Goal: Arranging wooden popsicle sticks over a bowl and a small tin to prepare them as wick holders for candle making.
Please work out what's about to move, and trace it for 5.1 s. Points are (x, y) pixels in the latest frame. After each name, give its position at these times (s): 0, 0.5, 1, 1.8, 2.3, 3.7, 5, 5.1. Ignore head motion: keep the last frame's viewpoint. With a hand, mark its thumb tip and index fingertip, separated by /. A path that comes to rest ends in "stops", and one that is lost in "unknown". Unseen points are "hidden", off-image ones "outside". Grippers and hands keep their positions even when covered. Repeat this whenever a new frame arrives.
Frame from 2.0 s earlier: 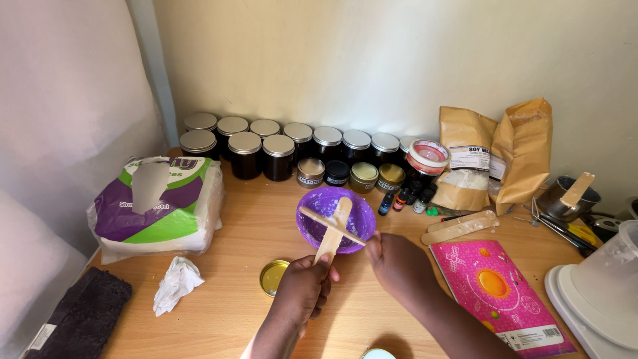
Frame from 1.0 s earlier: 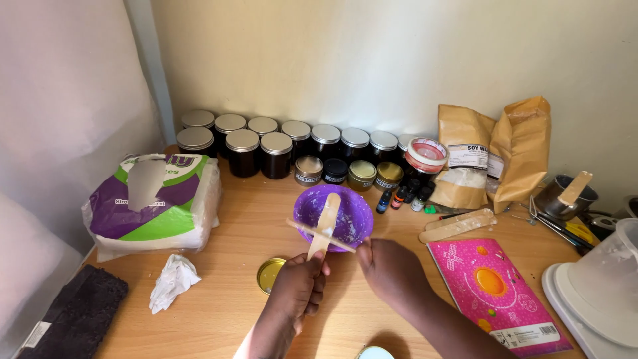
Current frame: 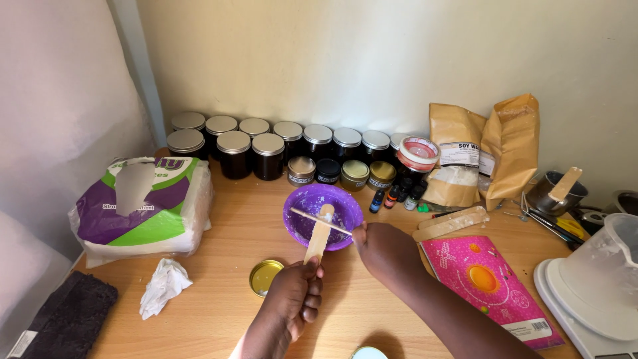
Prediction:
wooden popsicle stick: (318, 239) (326, 240) (324, 232) (329, 249) (323, 230) (321, 237) stops
wooden popsicle stick: (330, 225) (329, 228) (316, 237) (341, 209) (344, 204) (319, 229) (327, 209) (325, 213)
left hand: (316, 256)/(316, 273) (323, 262)/(323, 274) (323, 259)/(321, 274) (316, 257)/(329, 280) (304, 252)/(324, 273) (321, 266)/(325, 272) (317, 263)/(317, 271) (318, 261)/(317, 270)
right hand: (361, 224)/(369, 253) (361, 227)/(372, 259) (352, 236)/(362, 267) (374, 211)/(374, 230) (388, 227)/(384, 234) (354, 231)/(365, 253) (356, 208)/(365, 235) (356, 211)/(367, 240)

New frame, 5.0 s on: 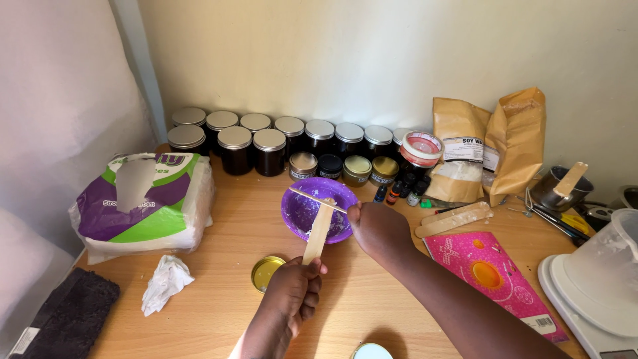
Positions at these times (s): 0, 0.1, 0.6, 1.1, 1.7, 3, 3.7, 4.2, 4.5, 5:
wooden popsicle stick: (318, 235) (319, 233) (320, 234) (321, 231) (318, 218) (313, 218) (314, 225) (321, 224) (322, 226) (310, 225)
wooden popsicle stick: (328, 205) (326, 210) (331, 216) (351, 203) (355, 190) (300, 244) (350, 181) (304, 236) (340, 186) (346, 192)
left hand: (319, 260)/(318, 268) (319, 258)/(319, 267) (321, 262)/(321, 269) (319, 259)/(320, 268) (312, 246)/(321, 262) (303, 253)/(307, 266) (296, 246)/(323, 264) (311, 250)/(310, 259) (311, 250)/(308, 264) (295, 246)/(310, 263)
right hand: (358, 204)/(366, 232) (357, 208)/(368, 237) (362, 217)/(371, 242) (379, 205)/(386, 231) (392, 216)/(389, 220) (341, 242)/(356, 273) (386, 200)/(389, 215) (345, 232)/(356, 263) (373, 195)/(384, 217) (376, 208)/(382, 223)

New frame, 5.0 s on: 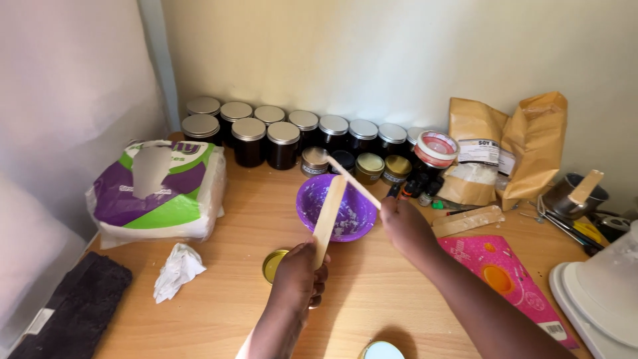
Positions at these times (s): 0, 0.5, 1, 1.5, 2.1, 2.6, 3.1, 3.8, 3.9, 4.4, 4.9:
wooden popsicle stick: (326, 220) (342, 222) (317, 220) (318, 219) (311, 222) (328, 225) (331, 220) (327, 217) (325, 218) (303, 210) (306, 214)
wooden popsicle stick: (361, 188) (332, 210) (339, 228) (347, 223) (349, 232) (353, 196) (357, 185) (312, 227) (318, 218) (324, 231) (334, 229)
left hand: (310, 241)/(324, 258) (326, 242)/(336, 265) (305, 240)/(322, 259) (306, 242)/(321, 259) (301, 243)/(317, 259) (315, 245)/(330, 264) (324, 240)/(309, 250) (332, 241)/(319, 266) (328, 241)/(308, 268) (313, 235)/(316, 253) (312, 235)/(312, 260)
right hand: (391, 206)/(397, 222) (369, 214)/(379, 247) (378, 228)/(393, 252) (385, 219)/(401, 239) (385, 221)/(404, 239) (390, 196)/(402, 222) (386, 202)/(396, 218) (353, 227)/(361, 256) (357, 224)/(366, 252) (363, 224)/(381, 247) (370, 221)/(392, 243)

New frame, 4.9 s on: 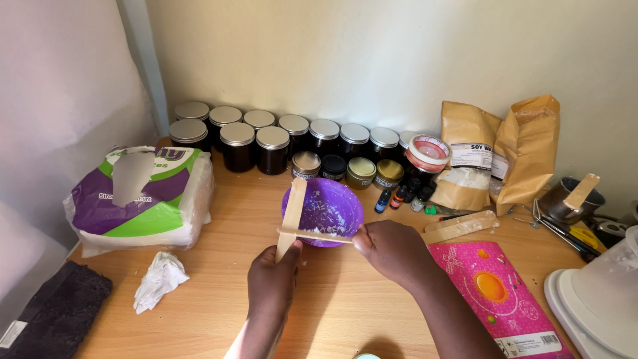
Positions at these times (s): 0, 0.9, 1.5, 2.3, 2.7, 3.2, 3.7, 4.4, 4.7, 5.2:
wooden popsicle stick: (291, 221) (295, 217) (321, 238) (317, 230) (346, 239) (332, 228) (311, 221) (304, 232) (283, 221) (319, 243)
wooden popsicle stick: (321, 236) (355, 203) (334, 207) (348, 195) (338, 203) (346, 214) (382, 205) (347, 205) (351, 211) (345, 219)
left hand: (297, 243)/(297, 268) (300, 244)/(300, 271) (323, 259)/(314, 284) (314, 255)/(309, 282) (336, 261)/(322, 283) (317, 252)/(312, 269) (301, 244)/(297, 261) (290, 256)/(304, 270) (263, 254)/(274, 278) (301, 261)/(296, 283)
right hand: (357, 228)/(379, 251) (390, 211)/(401, 237) (366, 219)/(376, 237) (382, 207)/(380, 236) (361, 223)/(363, 225) (367, 229)/(379, 234) (407, 225)/(416, 237) (379, 223)/(368, 202) (370, 228)/(365, 212) (341, 232)/(318, 215)

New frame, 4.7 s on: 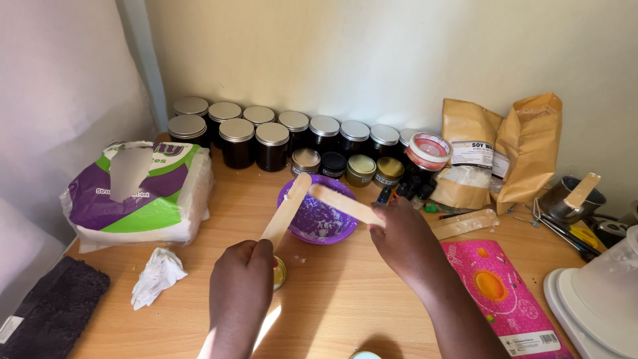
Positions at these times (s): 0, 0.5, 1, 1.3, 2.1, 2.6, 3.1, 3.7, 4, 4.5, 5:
wooden popsicle stick: (283, 216) (320, 240) (272, 205) (250, 199) (242, 195) (241, 196) (236, 194) (325, 222) (388, 276) (404, 246) (399, 210)
gold tin lid: (276, 272) (276, 272) (276, 272) (276, 272) (276, 272) (276, 272) (276, 272) (276, 272) (276, 272) (251, 188) (318, 185)
left hand: (263, 249)/(274, 274) (302, 257)/(296, 279) (247, 235)/(256, 264) (233, 234)/(249, 252) (227, 231)/(245, 248) (227, 232)/(243, 247) (223, 230)/(241, 247) (291, 270)/(301, 288) (252, 225)/(244, 209) (262, 206)/(241, 161) (322, 203)/(318, 166)
right hand: (371, 225)/(366, 208) (341, 229)/(318, 211) (348, 263)/(337, 264) (358, 271)/(339, 270) (314, 273)/(306, 269) (339, 218)/(319, 191) (291, 296)/(289, 304) (314, 267)/(299, 241) (387, 308)/(376, 273) (421, 251)/(399, 232) (401, 198)/(390, 195)

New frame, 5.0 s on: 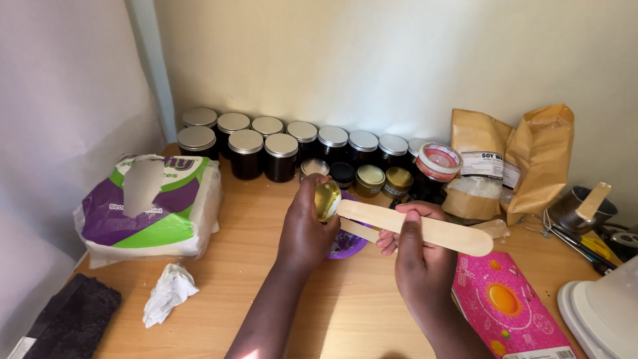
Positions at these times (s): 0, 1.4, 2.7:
wooden popsicle stick: (411, 226) (389, 232) (389, 228)
gold tin lid: (327, 200) (334, 196) (315, 190)
left hand: (330, 218)/(327, 180) (324, 190)/(333, 173) (308, 187)/(311, 170)
right hand: (413, 214)/(401, 211) (382, 231)/(380, 215) (378, 229)/(365, 214)

